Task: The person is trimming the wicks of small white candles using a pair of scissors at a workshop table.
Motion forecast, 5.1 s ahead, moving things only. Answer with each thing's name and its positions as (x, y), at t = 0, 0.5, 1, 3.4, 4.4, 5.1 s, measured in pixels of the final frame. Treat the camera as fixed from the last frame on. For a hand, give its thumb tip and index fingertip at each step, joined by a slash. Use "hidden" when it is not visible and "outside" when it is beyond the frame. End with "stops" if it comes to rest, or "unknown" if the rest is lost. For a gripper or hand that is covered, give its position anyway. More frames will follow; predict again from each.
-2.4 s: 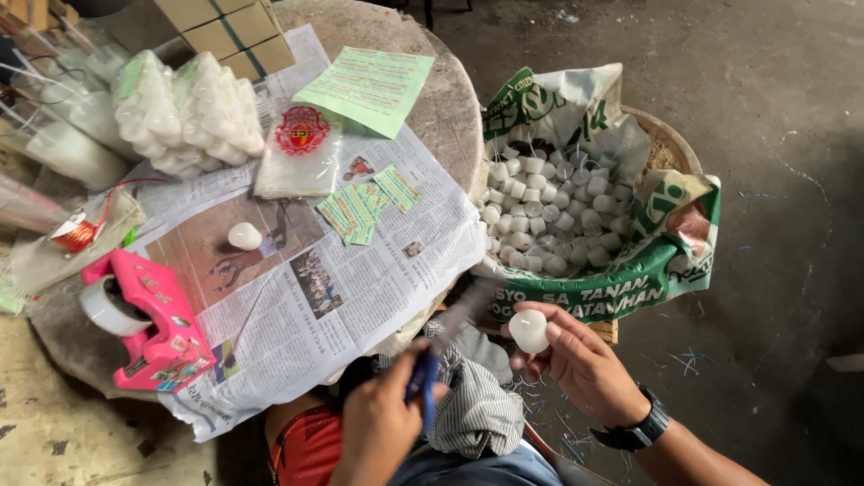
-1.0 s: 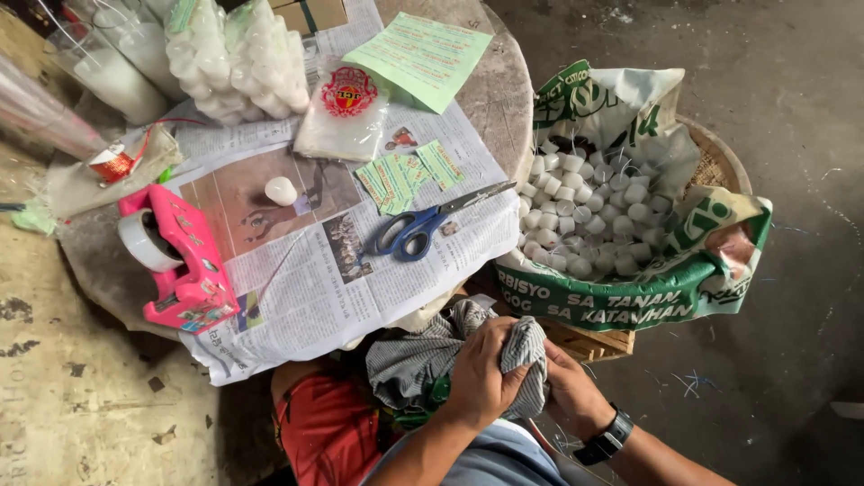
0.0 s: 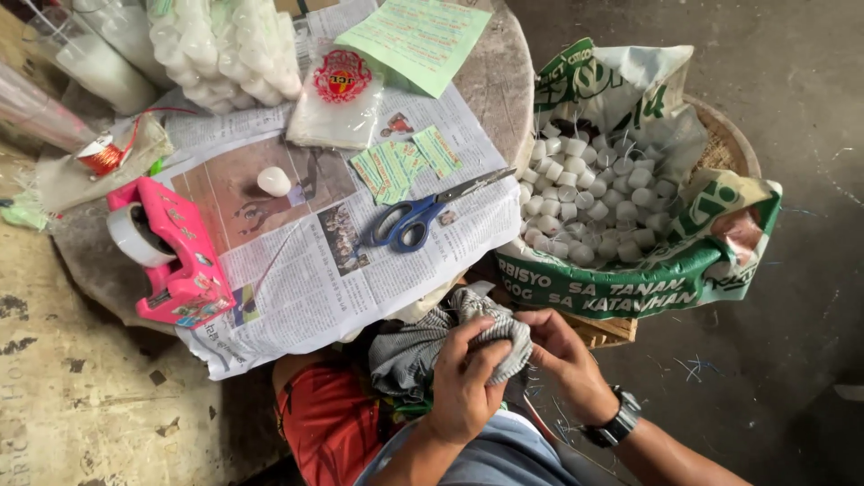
blue-handled scissors: (432, 204) (432, 204) (432, 204) (448, 182) (434, 362) (523, 370)
grey striped cloth: (456, 344) (455, 342) (439, 347) (459, 334) stops
small white candle: hidden hidden hidden hidden (613, 323) (573, 344)
left hand: (507, 355)/(506, 341) (533, 363)/(536, 323) (498, 383)/(499, 335) (400, 261)/(390, 235) (456, 385)/(453, 349) (514, 409)/(482, 336)
right hand: (529, 343)/(518, 319) (521, 341)/(506, 331) (525, 329)/(499, 322) (575, 143)/(595, 139) (622, 337)/(614, 313) (586, 364)/(579, 331)

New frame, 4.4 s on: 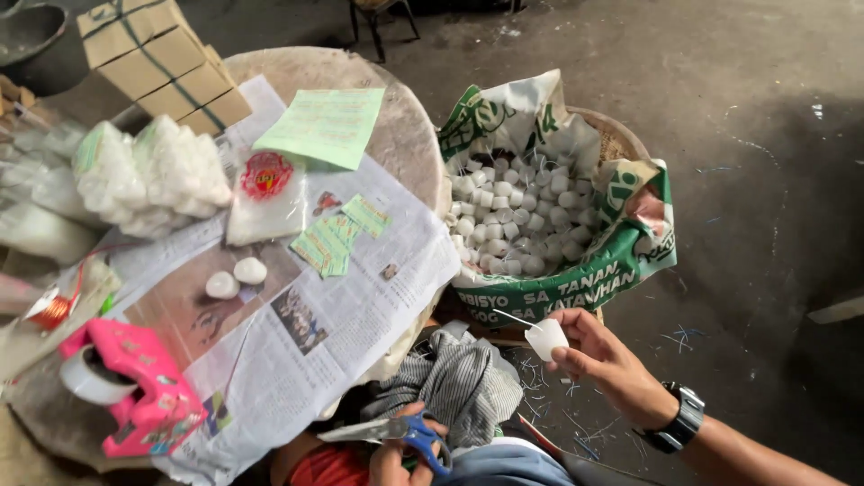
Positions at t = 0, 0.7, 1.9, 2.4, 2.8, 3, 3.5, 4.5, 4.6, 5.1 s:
blue-handled scissors: (391, 429) (466, 409) (471, 410) (449, 410) (458, 403) (461, 408) (449, 402) (435, 398) (443, 399) (418, 392)
small white candle: (547, 337) (514, 370) (519, 357) (519, 347) (509, 359) (511, 358) (506, 359) (511, 347) stops
left hand: (437, 444)/(424, 408) (488, 450)/(441, 386) (472, 442)/(449, 392) (460, 445)/(426, 385) (447, 445)/(431, 380) (448, 446)/(441, 395) (446, 440)/(425, 380) (445, 433)/(415, 382) (444, 435)/(418, 382) (447, 433)/(410, 389)
right hand: (556, 349)/(547, 328) (528, 385)/(518, 355) (519, 378)/(528, 350) (531, 349)/(517, 324) (525, 354)/(515, 353) (528, 351)/(510, 342) (525, 362)/(514, 351) (531, 338)/(506, 341) (531, 341)/(506, 343) (525, 351)/(506, 337)

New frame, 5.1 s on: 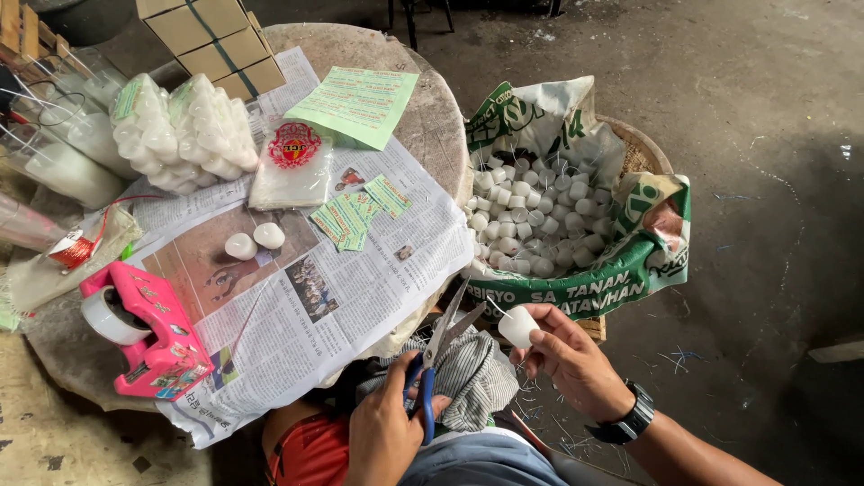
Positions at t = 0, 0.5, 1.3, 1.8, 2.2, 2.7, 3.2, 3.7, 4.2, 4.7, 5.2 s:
blue-handled scissors: (428, 358) (464, 370) (470, 383) (472, 375) (457, 373) (478, 383) (387, 253) stops
grey striped cloth: (456, 375) (456, 375) (456, 375) (456, 375) (456, 375) (456, 375) (456, 375) (456, 375) (452, 352) (432, 360) (425, 372)
small white candle: (518, 327) (516, 338) (516, 343) (513, 353) (515, 349) (525, 347) (519, 343) (526, 328) (515, 348) (504, 369) (511, 365)
left hand: (449, 402)/(417, 357) (476, 413)/(451, 372) (457, 418)/(452, 396) (474, 406)/(461, 371) (473, 402)/(454, 378) (477, 410)/(464, 384) (379, 299)/(369, 259) (458, 341)/(442, 319) (476, 355)/(464, 329) (461, 350)/(455, 339) (473, 363)/(463, 348)
right hand: (536, 331)/(518, 317) (518, 358)/(515, 324) (528, 345)/(518, 329) (515, 360)/(506, 331) (516, 359)/(515, 328) (516, 356)/(526, 329) (510, 354)/(521, 323) (525, 339)/(527, 303) (509, 365)/(512, 324) (506, 378)/(497, 328) (497, 378)/(488, 328)

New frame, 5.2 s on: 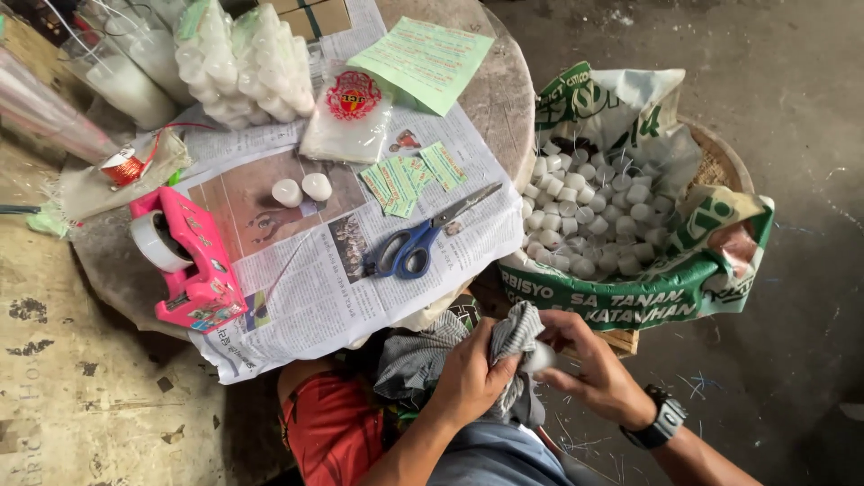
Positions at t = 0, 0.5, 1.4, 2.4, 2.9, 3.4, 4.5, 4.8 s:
blue-handled scissors: (431, 227) (431, 227) (431, 227) (436, 217) (434, 217) (432, 216) (497, 366) (511, 367)
grey striped cloth: (473, 354) (472, 346) (439, 347) (473, 344) stops
small white candle: (539, 356) (444, 304) (303, 226) (298, 202) stops
small white candle: hidden hidden hidden hidden hidden (601, 152) (576, 342) (579, 351)
left hand: (512, 351)/(502, 333) (533, 361)/(523, 347) (494, 369)/(478, 344) (424, 278)/(416, 253) unknown
right hand: (536, 371)/(534, 317) (536, 340)/(534, 292) (298, 240)/(293, 218) (693, 157)/(695, 163) (575, 173)/(592, 165) (608, 149)/(610, 150) (609, 337)/(570, 325) (606, 342)/(571, 353)

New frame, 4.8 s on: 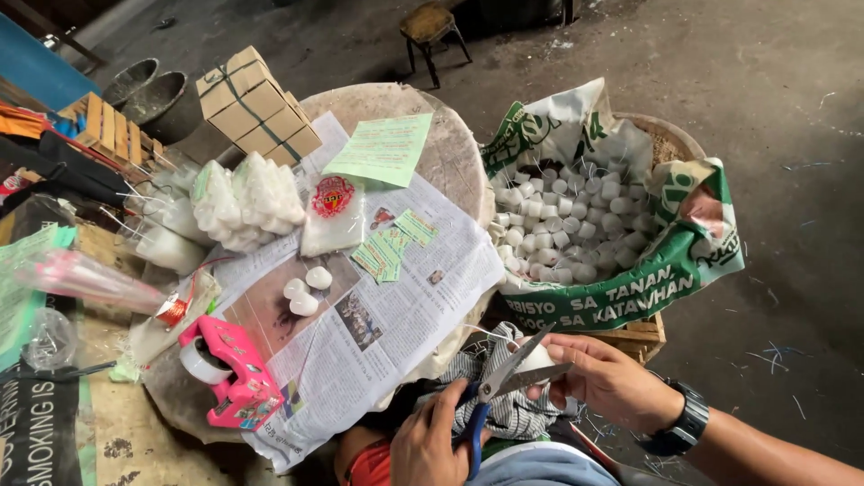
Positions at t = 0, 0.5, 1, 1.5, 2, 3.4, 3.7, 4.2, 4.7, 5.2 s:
blue-handled scissors: (485, 392) (467, 400) (488, 397) (491, 402) (491, 401) (496, 393) (496, 396) (493, 409) (505, 403) (508, 405)
small white candle: (535, 360) (534, 347) (533, 355) (536, 356) (538, 350) (530, 359) (526, 361) (527, 345) (534, 354) (537, 356)
left hand: (486, 431)/(463, 380) (483, 437)/(454, 393) (492, 438)/(467, 389) (489, 433)/(471, 396) (494, 436)/(474, 398) (508, 435)/(481, 394) (502, 434)/(483, 406) (512, 444)/(481, 409) (517, 443)/(495, 403) (517, 448)/(494, 409)
right hand: (553, 345)/(531, 364) (549, 345)/(523, 330) (546, 369)/(528, 339) (542, 369)/(538, 352) (541, 365)/(536, 336) (533, 372)/(527, 346) (532, 379)/(515, 339) (540, 357)/(523, 327) (531, 372)/(532, 342) (537, 373)/(545, 348)

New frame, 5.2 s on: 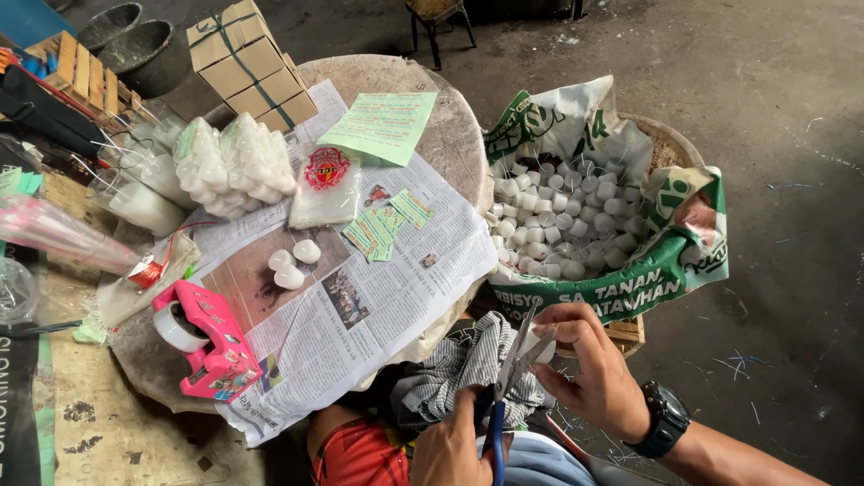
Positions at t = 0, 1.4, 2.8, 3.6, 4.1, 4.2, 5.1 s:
blue-handled scissors: (499, 393) (425, 246) (414, 251) stops
grey striped cloth: (473, 375) (473, 375) (494, 380) (481, 376) (481, 337) (475, 337) (471, 370)
small white candle: (539, 346) (562, 310) (520, 356) (522, 350) (515, 349) (513, 349) (498, 346)
left hand: (505, 435)/(485, 395) (437, 294)/(434, 287) (470, 325)/(467, 325) (469, 372)/(476, 354) (514, 374)/(516, 337) (499, 353)/(500, 326) (470, 347)/(475, 320)
right hand: (536, 363)/(547, 338) (566, 324)/(564, 299) (535, 363)/(519, 327) (534, 360)/(519, 344) (511, 356)/(505, 313) (509, 352)/(509, 317) (501, 360)/(490, 329)

